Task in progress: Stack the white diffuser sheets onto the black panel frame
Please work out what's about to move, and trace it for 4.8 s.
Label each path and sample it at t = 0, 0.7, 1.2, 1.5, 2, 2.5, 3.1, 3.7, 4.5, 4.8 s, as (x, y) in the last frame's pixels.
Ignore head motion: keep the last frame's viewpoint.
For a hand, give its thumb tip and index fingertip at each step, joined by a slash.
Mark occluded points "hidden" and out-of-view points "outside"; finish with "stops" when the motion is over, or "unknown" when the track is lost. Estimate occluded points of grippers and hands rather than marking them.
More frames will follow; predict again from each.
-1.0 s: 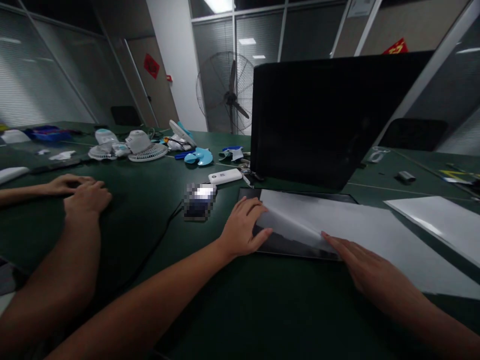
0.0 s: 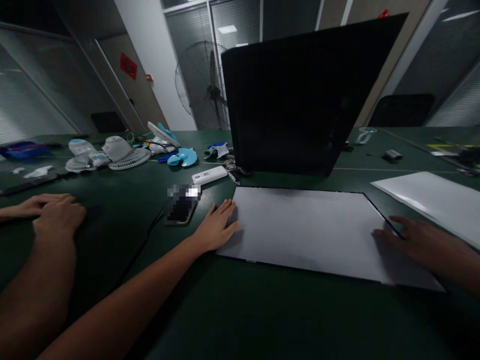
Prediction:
glossy white sheet: (439, 201) (439, 201) outside outside outside (327, 232) (317, 229) (301, 226) stops
translucent white diffuser sheet: hidden hidden hidden hidden hidden outside outside outside (426, 232) (330, 230)
left hand: (240, 221)/(236, 204) (228, 208)/(229, 206) (231, 211)/(231, 206) (232, 212)/(232, 209) (239, 216)/(239, 202) (240, 216)/(237, 202) (241, 219)/(237, 202) (240, 223)/(240, 206) (242, 225)/(240, 204) (238, 215)/(239, 203)

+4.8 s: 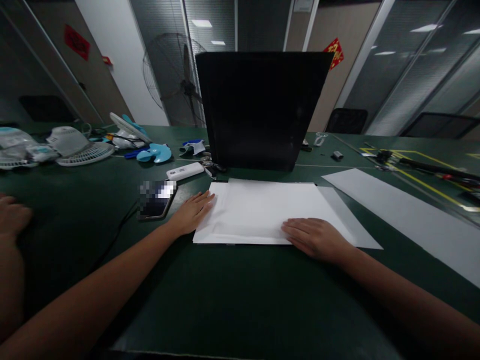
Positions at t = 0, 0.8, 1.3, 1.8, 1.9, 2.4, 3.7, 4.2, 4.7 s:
translucent white diffuser sheet: (285, 210) (269, 212) (269, 212) (269, 212) (269, 212) hidden hidden hidden hidden
translucent white diffuser sheet: (409, 215) (409, 215) (417, 223) (319, 211) (293, 209) (263, 212) (268, 213) (276, 209) (271, 213)
left hand: (213, 205)/(214, 196) (215, 208)/(214, 197) (217, 215)/(214, 198) (216, 212)/(214, 198) (213, 206)/(213, 197) (215, 211)/(212, 197) stops
right hand: (293, 240)/(281, 232) (355, 202)/(369, 197) (364, 204)/(364, 204) (309, 228)/(294, 219) (298, 237)/(284, 229) (311, 212)/(311, 197) unknown

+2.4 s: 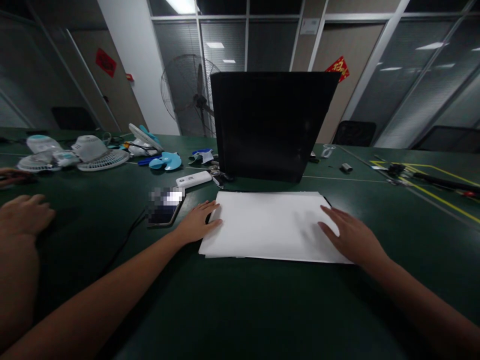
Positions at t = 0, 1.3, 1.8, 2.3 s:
translucent white diffuser sheet: (271, 225) (275, 225) (285, 221) (279, 225)

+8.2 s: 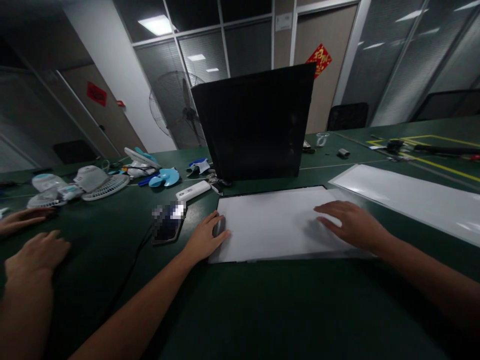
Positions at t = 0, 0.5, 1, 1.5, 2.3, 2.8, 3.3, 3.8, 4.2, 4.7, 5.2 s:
translucent white diffuser sheet: hidden hidden hidden hidden (413, 196) (413, 196) (413, 196) (413, 196) (431, 197) (434, 201) (441, 207)
glossy white sheet: (416, 196) (416, 196) (416, 196) (430, 201) (312, 216) (300, 221) (279, 222) stops
right hand: (322, 222)/(315, 215) (342, 204)/(337, 198) (377, 199)/(384, 200) (381, 197)/(383, 196) (303, 243)/(290, 231) (347, 204)/(358, 197) (335, 205)/(339, 201) (371, 198)/(377, 194) (372, 199)/(376, 196) (362, 197)/(382, 196) (373, 196)/(381, 198)

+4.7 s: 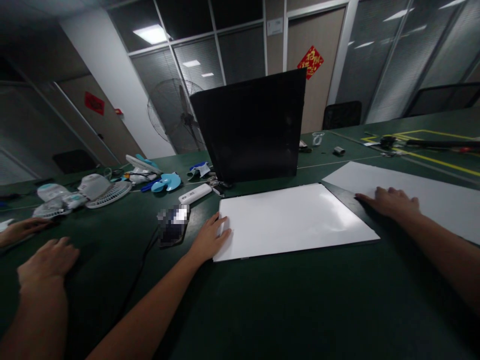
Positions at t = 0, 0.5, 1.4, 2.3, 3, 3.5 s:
translucent white diffuser sheet: (420, 192) (425, 196) (297, 205) (284, 220) (289, 221) (281, 222)
right hand: (358, 192)/(377, 190) (369, 191)/(377, 193) (309, 239)/(297, 221) (330, 210)/(341, 199) (341, 202)/(350, 192) (348, 209)/(350, 208)

